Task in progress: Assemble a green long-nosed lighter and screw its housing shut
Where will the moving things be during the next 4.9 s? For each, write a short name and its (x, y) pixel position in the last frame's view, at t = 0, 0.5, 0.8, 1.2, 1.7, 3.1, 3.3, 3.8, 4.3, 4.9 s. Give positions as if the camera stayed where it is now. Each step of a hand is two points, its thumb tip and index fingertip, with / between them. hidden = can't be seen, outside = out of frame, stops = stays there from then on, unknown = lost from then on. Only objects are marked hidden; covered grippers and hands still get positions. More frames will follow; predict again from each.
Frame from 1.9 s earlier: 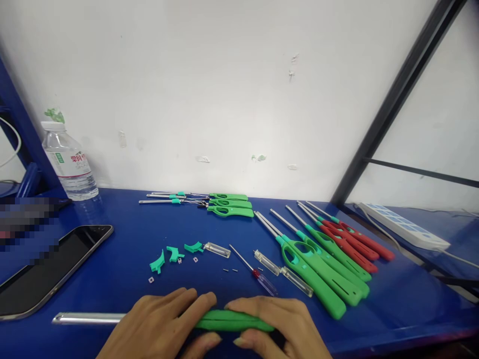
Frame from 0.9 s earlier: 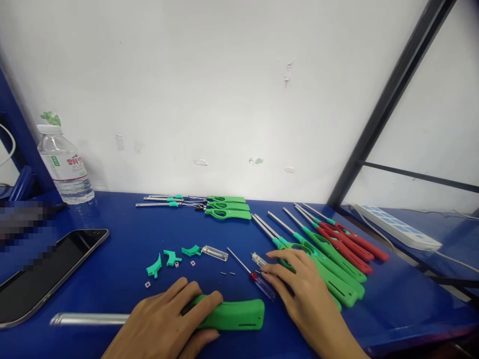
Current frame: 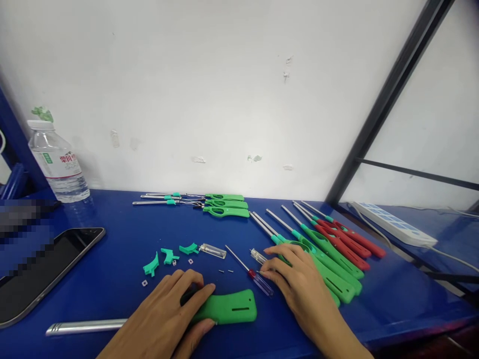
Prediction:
tiny silver screw: hidden hidden (256, 289) (252, 294) (251, 294) (258, 303) (261, 290) (252, 292) (246, 301) (247, 303)
left hand: (211, 318)/(216, 286) (210, 318)/(218, 285) (206, 309)/(229, 291) (205, 312)/(229, 292) (205, 310)/(229, 290) (205, 315)/(230, 290) (206, 313)/(230, 288) (206, 310)/(229, 288) (210, 319)/(231, 297) (214, 321)/(232, 296)
right hand: (267, 267)/(262, 273) (269, 267)/(263, 275) (266, 279)/(261, 288) (261, 285)/(257, 295) (262, 288)/(254, 295) (263, 290)/(263, 302) (269, 284)/(264, 293) (258, 288)/(254, 294) (253, 298)/(249, 305) (255, 301)/(252, 310)

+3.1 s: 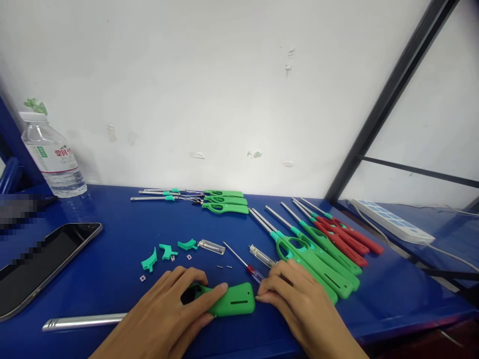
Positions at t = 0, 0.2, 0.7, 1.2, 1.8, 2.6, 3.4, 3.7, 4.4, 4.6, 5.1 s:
green long-nosed lighter: (210, 301) (210, 302) (209, 302) (214, 310) stops
tiny silver screw: (256, 298) (260, 286) (250, 287) (244, 297) (245, 298) (249, 296) stops
left hand: (203, 310)/(228, 286) (204, 309)/(228, 283) (204, 305)/(227, 284) (207, 315)/(229, 292) (211, 316)/(230, 291) (212, 315)/(230, 293) (209, 316)/(228, 294) stops
right hand: (261, 286)/(261, 297) (267, 279)/(262, 289) (256, 284)/(252, 290) (251, 293)/(247, 300) (253, 296)/(250, 306) (259, 297)/(258, 321) (258, 299)/(262, 327) (259, 298)/(260, 327) (258, 297)/(258, 325) (257, 295)/(254, 321) (258, 299)/(248, 317)

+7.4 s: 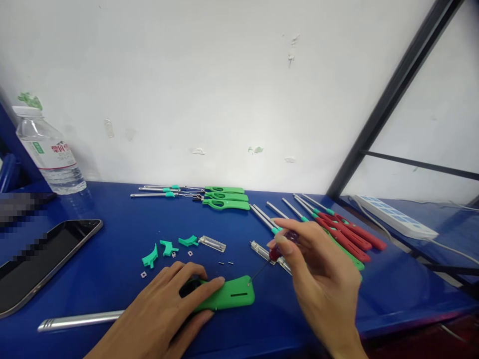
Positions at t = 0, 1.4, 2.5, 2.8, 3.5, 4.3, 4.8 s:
small screwdriver with red and clear handle: (272, 258) (262, 263) (260, 263) (258, 262) (258, 264) (262, 262) (261, 257)
right hand: (277, 237)/(273, 223) (260, 257)/(253, 237) (258, 254)/(253, 238) (262, 253)/(249, 231) (265, 261)/(251, 229) (264, 252)/(255, 227) (267, 244)/(259, 220)

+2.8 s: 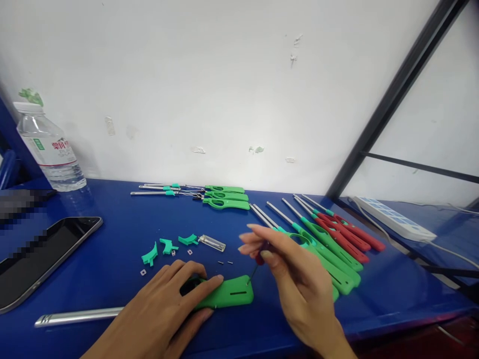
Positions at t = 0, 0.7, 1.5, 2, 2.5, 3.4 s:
right hand: (262, 253)/(250, 230) (266, 260)/(252, 228) (264, 251)/(255, 227) (268, 244)/(260, 219) (254, 253)/(250, 242) (264, 253)/(259, 239)

